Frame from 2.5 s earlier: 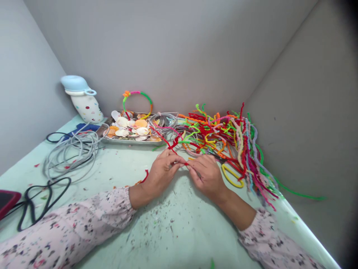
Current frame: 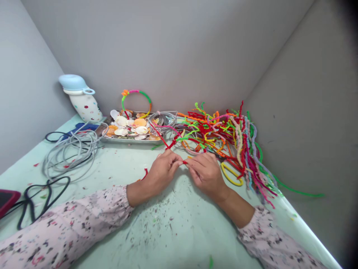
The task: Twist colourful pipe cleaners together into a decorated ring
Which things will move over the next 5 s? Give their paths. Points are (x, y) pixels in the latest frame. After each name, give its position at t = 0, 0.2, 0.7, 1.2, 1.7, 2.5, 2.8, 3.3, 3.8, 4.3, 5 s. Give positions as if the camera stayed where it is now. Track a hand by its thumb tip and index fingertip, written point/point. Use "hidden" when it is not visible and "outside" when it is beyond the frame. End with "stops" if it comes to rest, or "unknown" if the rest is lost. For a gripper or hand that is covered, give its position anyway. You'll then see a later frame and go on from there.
red pipe cleaner: (168, 148) (169, 147) (168, 147) (178, 147) (171, 154) (162, 152) (162, 152) (163, 152) (158, 155) (154, 159) (154, 155)
left hand: (181, 161)/(181, 165) (181, 161)/(182, 165) (181, 161)/(181, 166) (179, 158)/(174, 149) (184, 163)/(181, 159) (183, 159)/(177, 169) (182, 160)/(180, 169) (181, 160)/(180, 168) (180, 161)/(181, 159) (183, 162)/(184, 158) (184, 163)/(181, 164)
right hand: (190, 166)/(184, 164) (190, 166)/(185, 163) (190, 166)/(184, 163) (194, 161)/(189, 157) (195, 161)/(189, 157) (190, 166)/(186, 163) (189, 166)/(184, 163) (189, 167)/(183, 162) (192, 164)/(188, 160) (191, 165)/(186, 162) (190, 166)/(185, 163)

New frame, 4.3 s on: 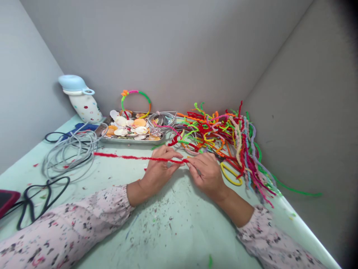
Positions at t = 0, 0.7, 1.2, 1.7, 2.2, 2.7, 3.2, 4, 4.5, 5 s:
red pipe cleaner: (154, 159) (154, 155) (157, 149) (164, 143) (165, 144) (168, 144) (169, 144) (169, 146) (169, 148) (176, 146)
left hand: (182, 162)/(183, 158) (183, 163)/(181, 164) (183, 162)/(181, 162) (182, 163)/(178, 167) (181, 161)/(178, 166) (180, 161)/(177, 167) (180, 162)/(177, 168) (178, 163)/(174, 168) (178, 162)/(173, 167) (180, 162)/(181, 160)

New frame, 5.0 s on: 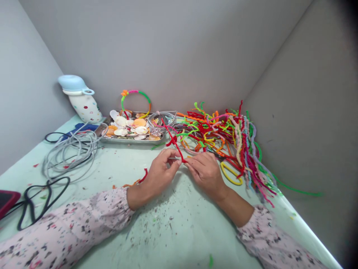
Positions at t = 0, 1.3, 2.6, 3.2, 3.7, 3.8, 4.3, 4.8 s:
red pipe cleaner: (176, 146) (175, 146) (173, 146) (172, 146) (171, 147) (172, 146) (173, 147) (167, 156)
left hand: (180, 161)/(181, 159) (181, 162)/(183, 161) (181, 161)/(182, 165) (180, 161)/(181, 165) (179, 161)/(181, 165) (180, 161)/(182, 163) (177, 154)/(179, 155) (181, 160)/(179, 159)
right hand: (187, 164)/(185, 162) (188, 165)/(184, 162) (188, 165)/(184, 162) (188, 165)/(184, 162) (188, 165)/(184, 162) (188, 164)/(185, 161) (190, 163)/(187, 159) (194, 158)/(191, 153)

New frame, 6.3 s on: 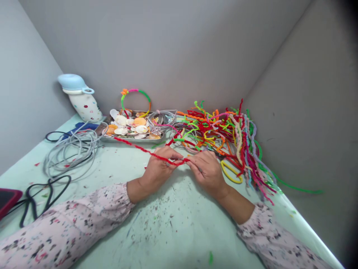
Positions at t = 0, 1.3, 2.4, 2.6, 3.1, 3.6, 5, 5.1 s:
red pipe cleaner: (159, 157) (172, 146) (172, 146) (172, 146) (171, 146) (171, 146) (175, 145) (176, 144)
left hand: (183, 161)/(183, 160) (183, 161)/(181, 162) (183, 161)/(180, 165) (183, 162)/(181, 165) (180, 162)/(177, 167) (180, 162)/(177, 166) (182, 162)/(185, 159) (182, 162)/(185, 159)
right hand: (190, 163)/(186, 161) (188, 163)/(185, 161) (188, 166)/(183, 163) (187, 166)/(183, 167) (185, 168)/(182, 167) (186, 167)/(182, 166) (188, 164)/(184, 162) (188, 164)/(184, 162)

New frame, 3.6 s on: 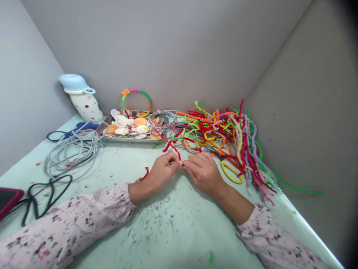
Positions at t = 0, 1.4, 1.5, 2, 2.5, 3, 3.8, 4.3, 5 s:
left hand: (180, 162)/(178, 166) (183, 162)/(186, 159) (183, 162)/(186, 159) (183, 162)/(187, 157) (182, 161)/(185, 159) (182, 160)/(183, 160) stops

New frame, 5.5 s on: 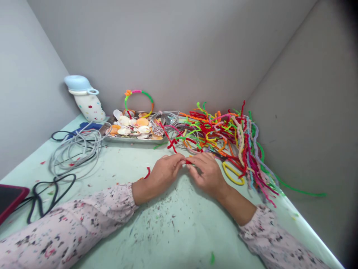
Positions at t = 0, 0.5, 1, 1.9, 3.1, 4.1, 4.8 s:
red pipe cleaner: (173, 146) (172, 148) (182, 144) (166, 150) (163, 155) (165, 157) (175, 143)
left hand: (184, 162)/(185, 164) (183, 162)/(183, 166) (181, 155)/(179, 149) (189, 163)/(186, 160) (183, 161)/(182, 168) (183, 161)/(183, 159) (183, 160)/(182, 160)
right hand: (190, 166)/(185, 161) (190, 166)/(185, 164) (195, 161)/(191, 159) (193, 161)/(189, 160) (188, 166)/(185, 163) (191, 163)/(187, 161) (190, 163)/(186, 162)

